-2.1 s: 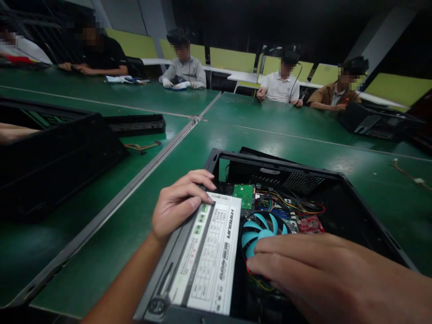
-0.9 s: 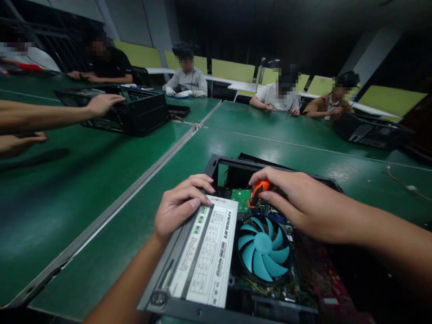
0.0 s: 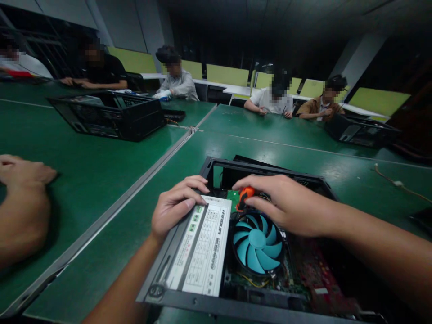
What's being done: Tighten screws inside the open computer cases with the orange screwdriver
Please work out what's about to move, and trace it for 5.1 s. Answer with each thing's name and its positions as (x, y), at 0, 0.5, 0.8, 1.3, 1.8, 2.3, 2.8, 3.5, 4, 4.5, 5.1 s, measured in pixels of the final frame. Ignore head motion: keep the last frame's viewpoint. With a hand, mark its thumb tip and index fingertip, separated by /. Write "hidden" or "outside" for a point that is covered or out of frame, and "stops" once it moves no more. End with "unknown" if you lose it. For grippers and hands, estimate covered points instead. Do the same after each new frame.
orange and black screwdriver: (244, 198) outside outside (345, 292) (301, 258) (292, 231) (290, 223) (295, 219) (295, 219) (294, 222) (291, 220)
open computer case with teal fan: (260, 241) (275, 248) (278, 248) (162, 219) (103, 194) (141, 177) stops
left hand: (198, 203)/(205, 209) (263, 239)/(252, 235) (293, 272)/(279, 251) (250, 178)/(225, 187) (183, 133)/(157, 138) (279, 263)/(286, 231) (268, 222)/(264, 225) (269, 230)/(266, 233) (269, 225)/(264, 232) (270, 229)/(265, 232) (270, 226)/(268, 232)
right hand: (252, 197)/(236, 188) outside/(392, 249) (409, 272)/(365, 234) unknown

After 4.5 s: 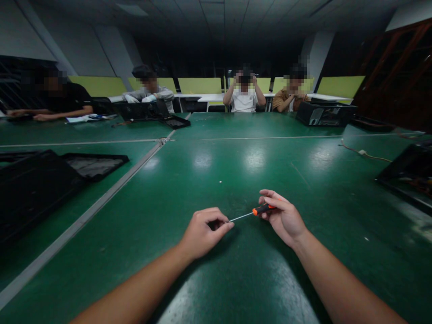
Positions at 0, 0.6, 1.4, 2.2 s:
left hand: (233, 224)/(230, 229) (232, 220)/(233, 228) (229, 217)/(228, 231) (228, 214)/(227, 229)

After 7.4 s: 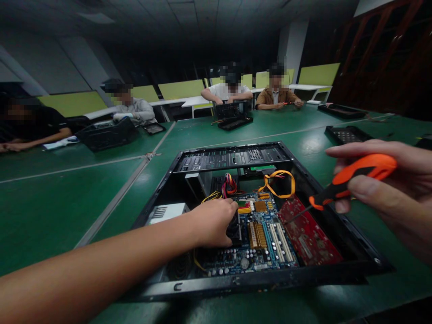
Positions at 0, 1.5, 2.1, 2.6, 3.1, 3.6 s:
orange and black screwdriver: (335, 187) (241, 196) (242, 213) (244, 206) (192, 226) (195, 224)
open computer case with black fan and orange cables: (246, 221) (223, 231) stops
left hand: (230, 242)/(236, 217) (123, 235)/(149, 229) (124, 235)/(149, 229) (123, 238)/(148, 232) (123, 241)/(148, 235) (122, 242)/(148, 235)
right hand: (334, 183)/(329, 156) (244, 195)/(234, 190) (246, 213)/(235, 206) (246, 205)/(234, 200) (195, 229)/(185, 232) (189, 232)/(196, 228)

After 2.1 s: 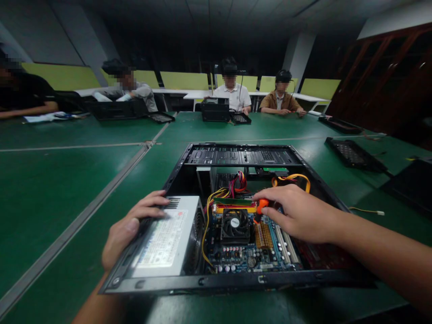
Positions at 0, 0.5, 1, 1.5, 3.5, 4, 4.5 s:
orange and black screwdriver: (261, 209) (268, 201) (213, 217) (213, 216) (401, 266) (319, 230) (288, 226)
open computer case with black fan and orange cables: (240, 223) (240, 223) (240, 223) (240, 223) (263, 230) (224, 231) (50, 205)
left hand: (138, 221)/(163, 217) (138, 223)/(162, 219) (139, 227)/(163, 222) (139, 227)/(163, 222) (239, 251)/(241, 216) (211, 220)/(201, 212) (163, 157)/(141, 171)
right hand: (265, 209)/(252, 201) (271, 201)/(256, 195) (217, 220)/(204, 222) (207, 223)/(212, 220) (375, 222)/(352, 206) (308, 230)/(294, 197) (134, 208)/(153, 186)

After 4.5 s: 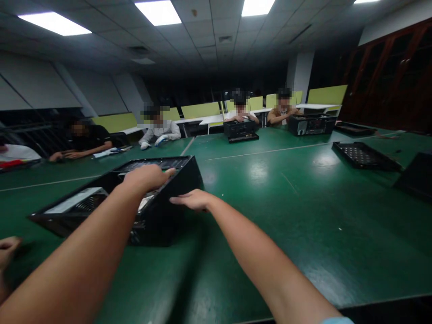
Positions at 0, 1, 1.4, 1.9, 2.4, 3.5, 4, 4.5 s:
orange and black screwdriver: (277, 217) (247, 218) (242, 211) (242, 209) (242, 209) (241, 212) stops
left hand: (185, 170)/(172, 181) (242, 230)/(237, 242) (232, 216)/(231, 229) (226, 212)/(228, 223) (221, 209)/(222, 222) (222, 210)/(223, 226) (226, 214)/(225, 221) (228, 215)/(227, 220)
right hand: (168, 204)/(179, 192) (252, 200)/(249, 208) (250, 211)/(246, 206) (255, 200)/(246, 203) (253, 203)/(245, 205) (249, 207)/(244, 208) stops

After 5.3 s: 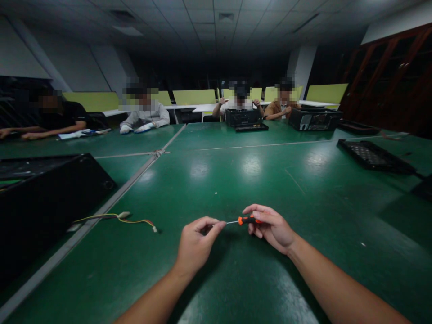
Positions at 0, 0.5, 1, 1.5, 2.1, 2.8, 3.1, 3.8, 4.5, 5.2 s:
left hand: (224, 224)/(222, 231) (224, 225)/(223, 235) (223, 224)/(220, 238) (225, 225)/(223, 234) (224, 225)/(222, 234) (221, 221)/(216, 240) (224, 224)/(220, 238) (221, 220)/(216, 241) stops

